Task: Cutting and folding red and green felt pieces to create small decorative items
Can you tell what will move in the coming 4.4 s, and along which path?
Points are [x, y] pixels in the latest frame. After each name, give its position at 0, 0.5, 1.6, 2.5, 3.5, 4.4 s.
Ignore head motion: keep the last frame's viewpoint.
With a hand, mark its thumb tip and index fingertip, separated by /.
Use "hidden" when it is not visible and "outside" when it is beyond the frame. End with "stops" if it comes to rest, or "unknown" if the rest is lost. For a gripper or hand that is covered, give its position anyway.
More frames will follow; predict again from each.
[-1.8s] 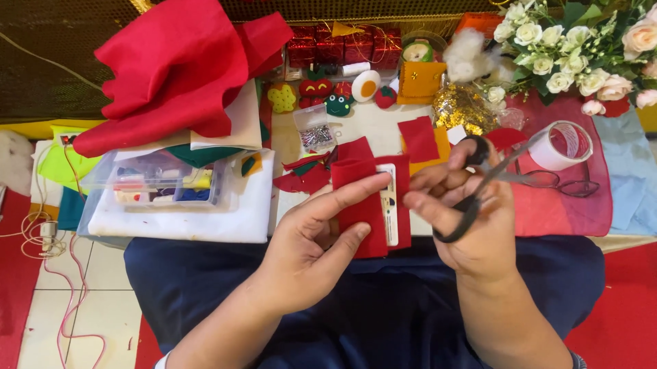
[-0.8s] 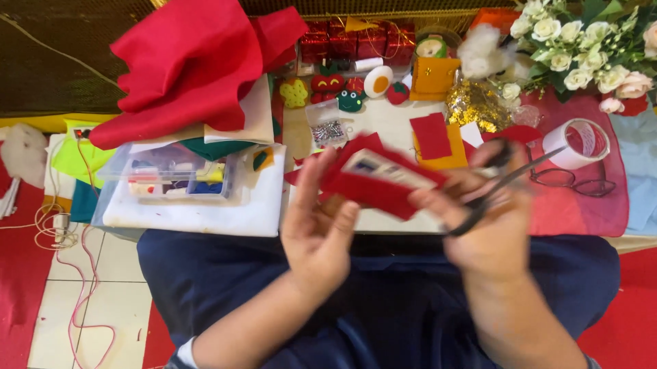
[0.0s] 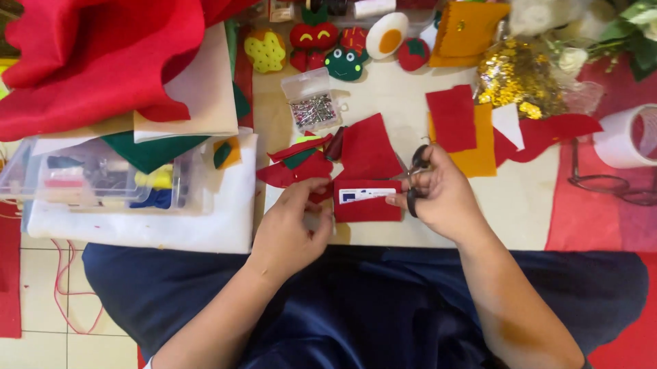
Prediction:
black-handled scissors: [413, 176] [402, 177] [392, 204] [395, 198] [395, 203] [404, 197]
left hand: [330, 209]/[328, 182] [335, 203]/[330, 178] [343, 205]/[340, 191] [344, 221]/[330, 177] [342, 213]/[341, 187] [343, 213]/[340, 187]
right hand: [389, 202]/[410, 165] [384, 199]/[403, 164] [375, 221]/[391, 195] [378, 219]/[392, 179] [384, 222]/[392, 188] [381, 213]/[404, 182]

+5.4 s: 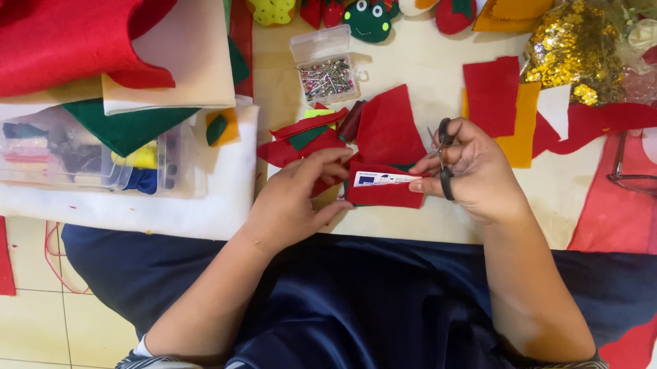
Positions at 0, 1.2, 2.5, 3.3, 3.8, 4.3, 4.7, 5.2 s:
black-handled scissors: [442, 156] [418, 170] [507, 288] outside [525, 299] [545, 228] [565, 251] outside
layered red felt rectangles: [385, 189] [381, 187] [399, 268] outside [416, 303] [399, 293] [414, 341] [443, 358]
white and blue card: [386, 180] [375, 175] [419, 267] outside [449, 287] [460, 204] [458, 220] [477, 249]
dark green felt rectangle: [395, 168] hidden [396, 229] [453, 344] [414, 247] [380, 248] [404, 301] [442, 323]
left hand: [348, 207]/[349, 153] [355, 200]/[355, 156] [390, 278]/[415, 273] outside [407, 336]/[362, 242] [379, 303]/[337, 260] [396, 344]/[392, 350] [424, 358]/[425, 360]
right hand: [409, 189]/[432, 147] [402, 181]/[427, 148] [423, 283]/[490, 256] outside/[540, 345] [441, 302]/[509, 273] [478, 213]/[543, 198] [473, 243]/[531, 237] [456, 343]/[541, 317]

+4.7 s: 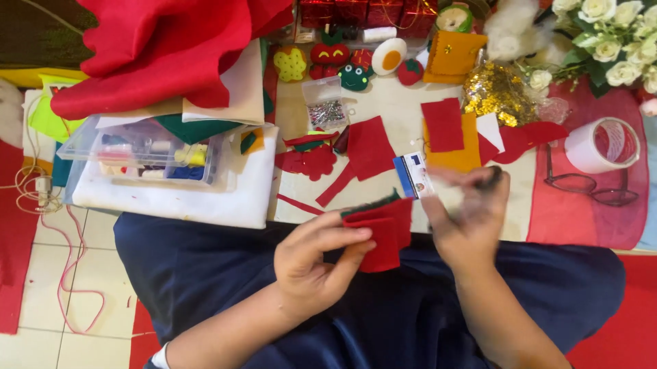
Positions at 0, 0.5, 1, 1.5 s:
black-handled scissors: [485, 190] [503, 251] [499, 244] [508, 264]
layered red felt rectangles: [380, 234] [403, 254] [410, 246] [410, 263]
dark green felt rectangle: [372, 205] [400, 228] [411, 206] [410, 232]
left hand: [369, 242]/[365, 237] [392, 261]/[387, 243] [391, 256]/[388, 226] [391, 270]/[387, 253]
right hand: [426, 194]/[463, 186] [413, 245]/[465, 221] [412, 234]/[473, 213] [416, 253]/[473, 232]

